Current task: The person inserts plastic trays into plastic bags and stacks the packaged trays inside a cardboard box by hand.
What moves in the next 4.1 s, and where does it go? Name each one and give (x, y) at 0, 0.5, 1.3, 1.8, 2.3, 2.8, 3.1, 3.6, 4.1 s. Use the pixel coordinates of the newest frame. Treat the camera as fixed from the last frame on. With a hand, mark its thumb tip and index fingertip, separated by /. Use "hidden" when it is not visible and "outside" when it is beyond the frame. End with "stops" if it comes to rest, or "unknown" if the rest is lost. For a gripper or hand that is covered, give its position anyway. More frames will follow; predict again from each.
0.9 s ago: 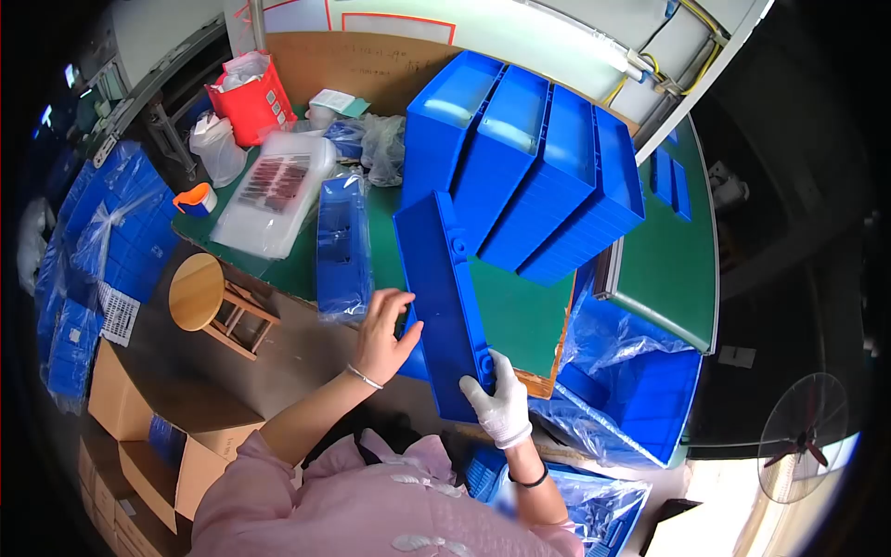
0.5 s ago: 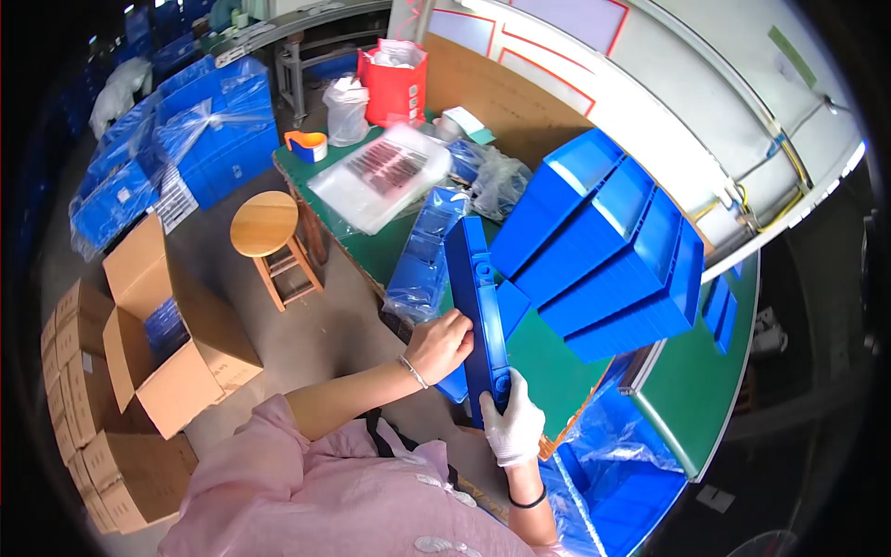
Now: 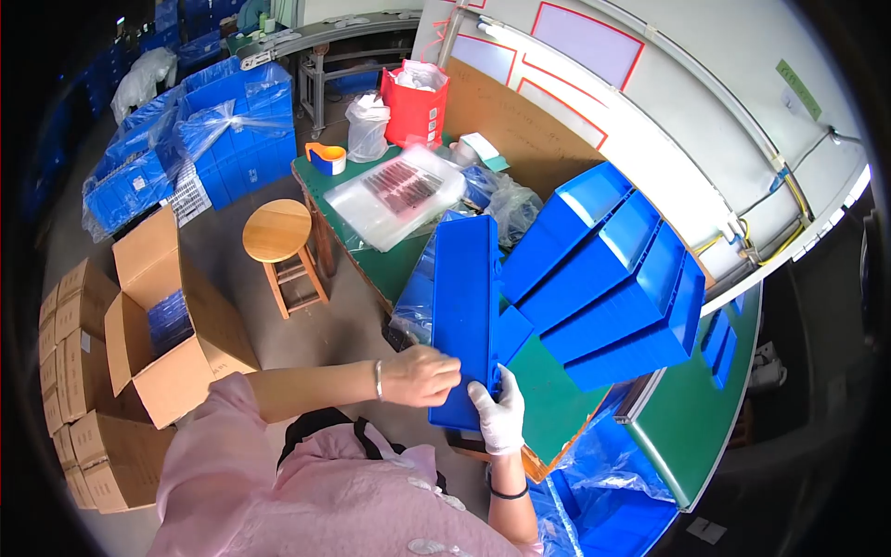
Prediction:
long blue plastic tray: (464, 320) (427, 278) (391, 261) (384, 258) (358, 253) (378, 229) (392, 218) (353, 128) (311, 208)
clear printed plastic bag: (397, 195) (397, 195) (397, 186) (398, 187) (383, 179) (377, 208) (380, 187) (360, 121) (334, 186)
left hand: (450, 386)/(443, 382) (415, 282)/(413, 281) (352, 213)/(355, 207) (371, 207)/(368, 207) (357, 218)/(355, 214) (335, 233)/(333, 239) (351, 190)/(344, 196) (374, 73)/(383, 79) (318, 146)/(322, 152)
right hand: (474, 383)/(488, 364) (427, 357)/(428, 341) (359, 271)/(373, 282) (341, 276)/(356, 281) (333, 273)/(347, 275) (353, 249)/(364, 249) (391, 243)/(378, 245) (390, 144)/(399, 139) (364, 215)/(360, 221)

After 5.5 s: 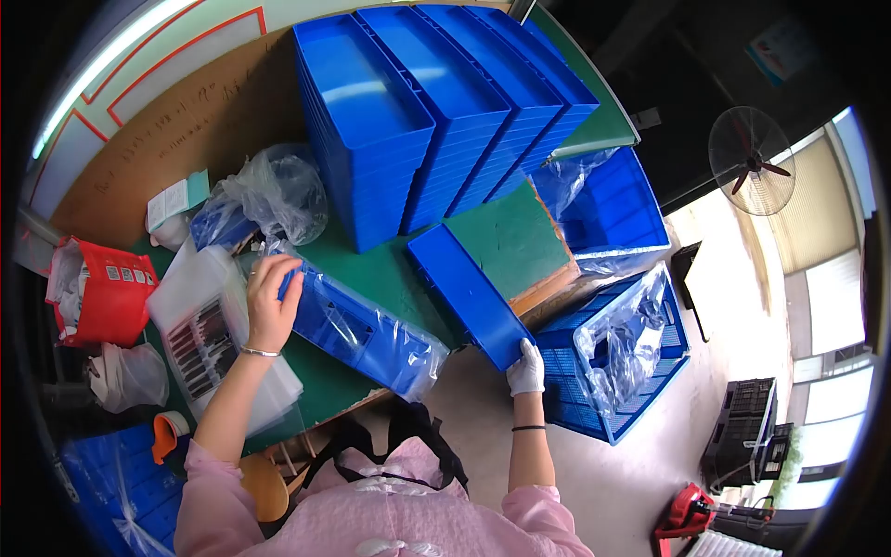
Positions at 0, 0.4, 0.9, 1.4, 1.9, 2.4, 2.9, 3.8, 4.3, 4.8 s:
long blue plastic tray: (355, 329) (306, 334) stops
long blue plastic tray: (469, 295) (437, 338) (233, 367) (213, 437) (200, 366) (329, 397) (340, 457) (244, 379) (183, 508) (246, 507)
clear printed plastic bag: (358, 329) (304, 338) stops
clear printed plastic bag: (216, 341) (216, 341) (216, 341) (216, 341) (216, 341) (222, 346) (221, 356) (231, 388) (191, 435) (248, 448)
left hand: (299, 276)/(295, 260) (400, 362)/(403, 348) (205, 392)/(195, 394) (213, 481)/(153, 440) (172, 388)/(180, 369) (242, 432)/(233, 425) (253, 412)/(250, 414) (290, 482)/(291, 486) (100, 494)/(110, 499) (145, 494)/(152, 469)
right hand: (519, 341)/(519, 338) (510, 448)/(530, 440) (316, 485)/(330, 468) (258, 479)/(252, 452) (262, 452)/(257, 428) (382, 475)/(378, 444) (401, 504)/(400, 475) (291, 414)/(283, 407) (166, 500)/(122, 432) (271, 481)/(276, 476)

